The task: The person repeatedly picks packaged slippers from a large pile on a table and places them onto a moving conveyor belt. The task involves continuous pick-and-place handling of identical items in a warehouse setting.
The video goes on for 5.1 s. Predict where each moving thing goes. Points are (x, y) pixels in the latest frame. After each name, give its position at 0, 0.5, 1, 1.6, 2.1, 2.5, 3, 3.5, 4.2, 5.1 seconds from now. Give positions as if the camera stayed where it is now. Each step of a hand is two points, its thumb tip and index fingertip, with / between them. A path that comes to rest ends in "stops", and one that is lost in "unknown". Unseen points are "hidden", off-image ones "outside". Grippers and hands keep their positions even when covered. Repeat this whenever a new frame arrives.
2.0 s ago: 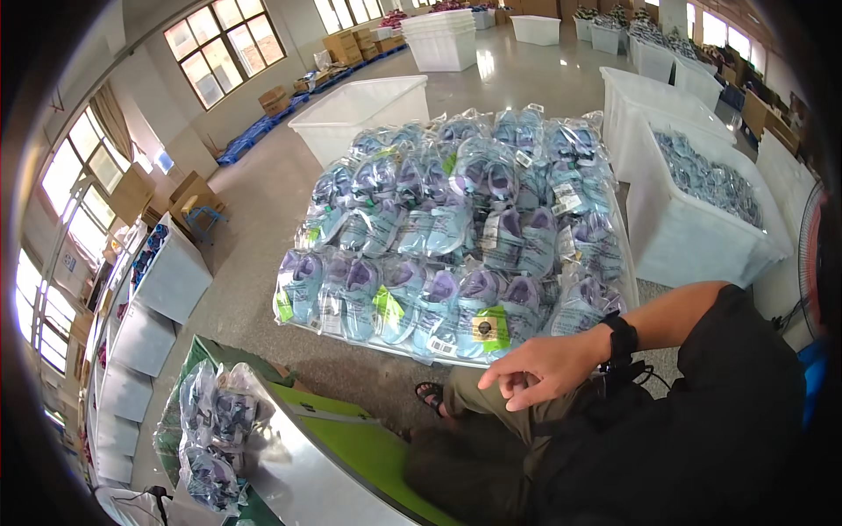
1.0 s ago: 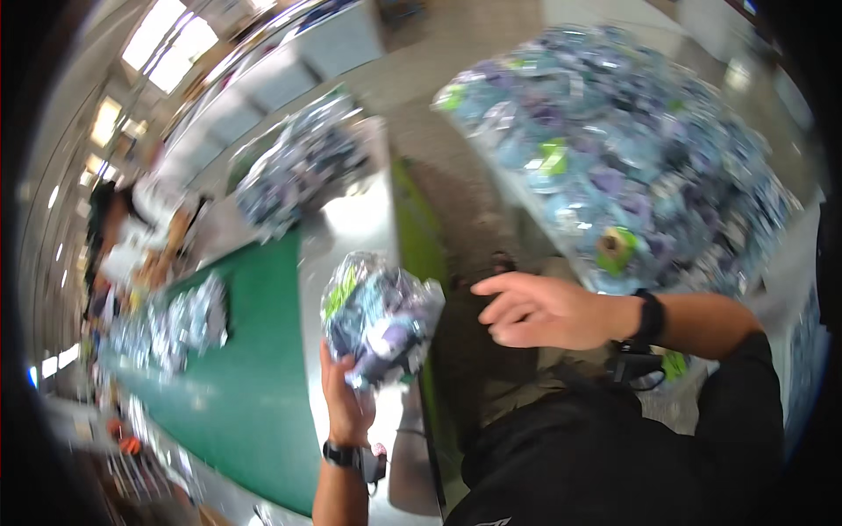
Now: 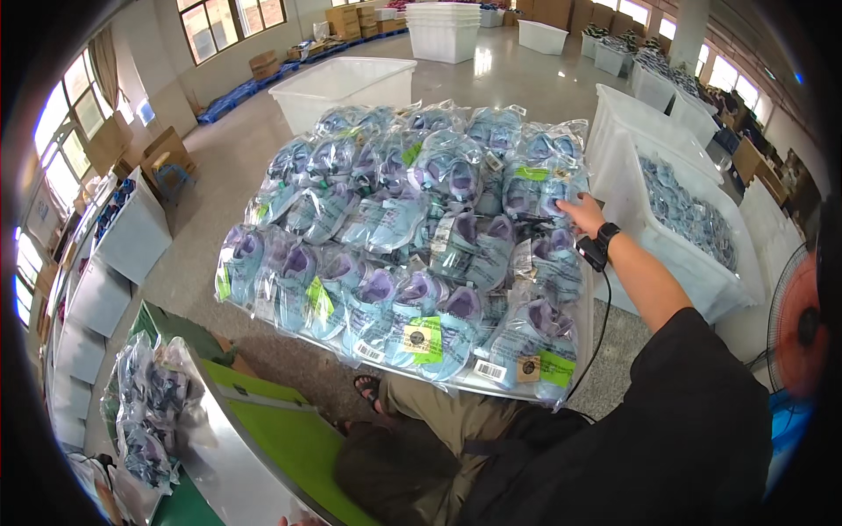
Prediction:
bagged pair of blue slippers: (447, 166) (453, 164) (467, 170) (464, 181) stops
bagged pair of blue slippers: hidden hidden hidden hidden outside outside outside outside (338, 492) (548, 257)
left hand: outside/(289, 518) outside/(289, 521) outside/(293, 520) (303, 525)/(294, 521) (296, 519)/(290, 510) outside outside outside outside outside/(342, 498)
right hand: (562, 201)/(577, 194) (481, 176)/(498, 163) (487, 171)/(505, 160) (422, 250)/(415, 224) (458, 435)/(426, 423) (446, 437)/(418, 425) (451, 452)/(427, 447) (471, 455)/(437, 448) (410, 480)/(377, 440) (579, 267)/(583, 259)

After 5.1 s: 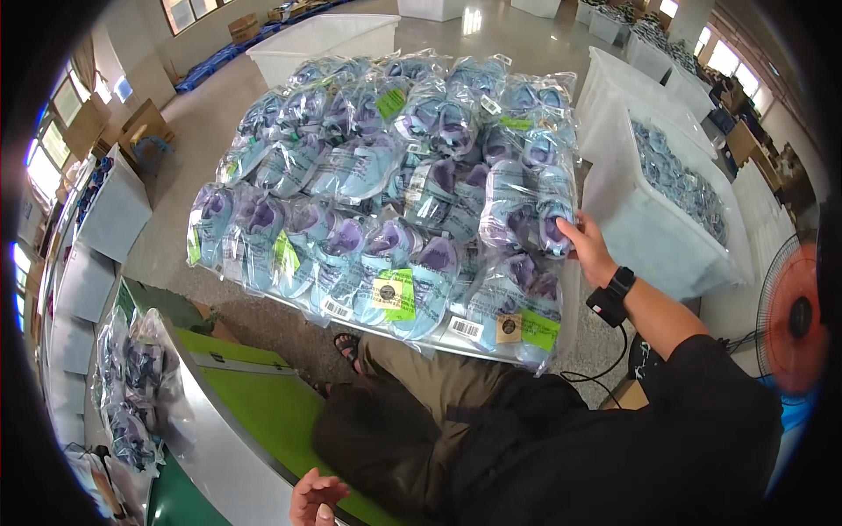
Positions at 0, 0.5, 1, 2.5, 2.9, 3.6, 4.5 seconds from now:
bagged pair of blue slippers: outside outside outside (179, 521) (191, 517) (288, 495) (413, 253)
left hand: (325, 506)/(314, 472) (306, 505)/(301, 484) (263, 525)/(264, 511) (187, 523)/(198, 518) (201, 519)/(200, 519) outside/(234, 509) (284, 510)/(282, 482)
right hand: (562, 220)/(567, 213) (541, 231)/(541, 189) (475, 394)/(441, 372) (399, 434)/(371, 424) (428, 440)/(399, 430) (318, 462)/(294, 431) (469, 188)/(430, 186)

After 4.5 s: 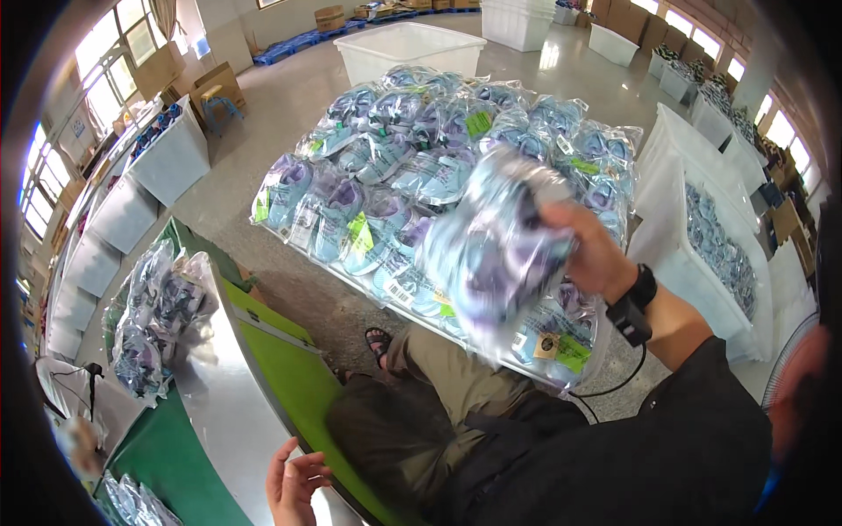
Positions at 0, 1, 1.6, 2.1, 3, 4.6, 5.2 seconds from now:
bagged pair of blue slippers: (500, 250) (502, 205) hidden hidden hidden hidden hidden
bagged pair of blue slippers: (145, 521) (145, 521) (145, 521) (145, 521) (190, 501) (407, 208) (439, 172)
left hand: (290, 466)/(295, 441) (266, 489)/(273, 472) (250, 493)/(255, 479) (187, 504)/(182, 508) (191, 510)/(198, 492) (285, 487)/(281, 470) (287, 490)/(281, 480)
right hand: (551, 211)/(516, 202) (510, 232)/(500, 217) (532, 223)/(518, 206) (482, 300)/(453, 280) (457, 348)/(424, 329) (451, 207)/(437, 198) (469, 202)/(465, 187)

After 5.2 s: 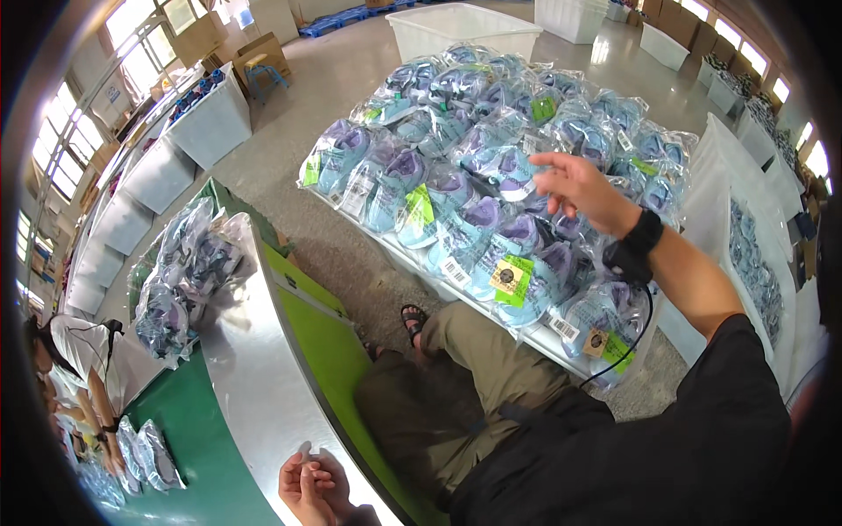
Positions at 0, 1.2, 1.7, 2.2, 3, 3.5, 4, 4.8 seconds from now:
bagged pair of blue slippers: (158, 456) (158, 456) (158, 456) (158, 456) (173, 450) (207, 437) (258, 416) (222, 390)
left hand: (309, 468)/(303, 457) (325, 477)/(320, 472) (344, 487)/(341, 489) (331, 434)/(337, 436) (189, 472)/(183, 476) (157, 398)/(145, 398) (189, 402)/(175, 397) (204, 411)/(189, 398)
right hand: (539, 185)/(532, 169) (505, 415)/(484, 397) (479, 374)/(462, 370) (503, 286)/(495, 293) (586, 280)/(584, 277) (544, 355)/(553, 333) (557, 344)/(563, 328) (383, 304)/(392, 289)

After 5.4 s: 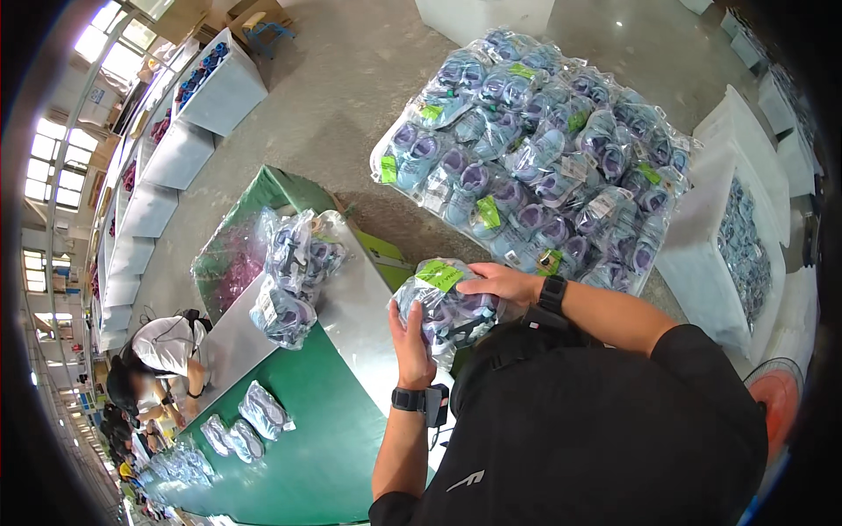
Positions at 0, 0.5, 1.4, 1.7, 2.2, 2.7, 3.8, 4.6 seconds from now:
bagged pair of blue slippers: (447, 305) (489, 166) (500, 137) stops
bagged pair of blue slippers: (266, 410) (266, 410) (266, 410) (266, 410) (266, 410) (275, 400) (311, 392) (420, 330)
left hand: (415, 307)/(400, 295) (394, 361)/(377, 355) (404, 375)/(401, 371) (402, 375)/(400, 370) (351, 392)/(345, 392) (290, 392)/(281, 401) (315, 410)/(318, 396) (388, 362)/(409, 340)
right hand: (461, 283)/(454, 280) (515, 148)/(513, 153) (518, 229)/(515, 234) (520, 230)/(518, 233) (532, 231)/(532, 233) (549, 238)/(550, 240) (518, 252)/(517, 251) (431, 321)/(424, 288)

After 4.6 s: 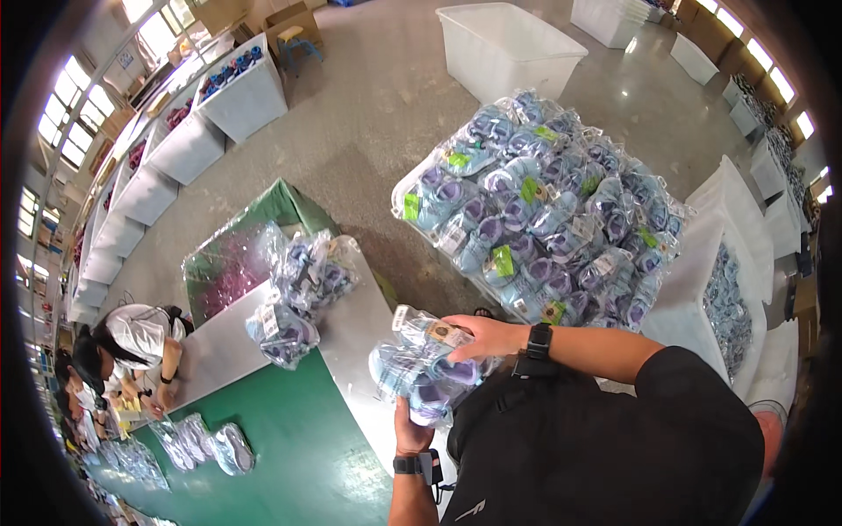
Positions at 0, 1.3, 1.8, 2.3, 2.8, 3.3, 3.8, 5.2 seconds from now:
bagged pair of blue slippers: (428, 366) (478, 159) stops
bagged pair of blue slippers: (233, 448) (233, 448) (233, 448) (233, 448) (233, 448) (233, 448) (242, 448) (302, 427)
left hand: (396, 393)/(417, 373) (388, 411)/(390, 407) (393, 418)/(394, 413) (387, 428)/(388, 424) (394, 424)/(394, 421) (348, 431)/(343, 431) (268, 434)/(256, 444) (297, 452)/(302, 435)
right hand: (451, 355)/(440, 324) (504, 265)/(506, 261) (504, 288)/(502, 292) (501, 289)/(500, 294) (517, 293)/(516, 299) (528, 277)/(528, 281) (544, 269)/(545, 268) (506, 316)/(504, 313)

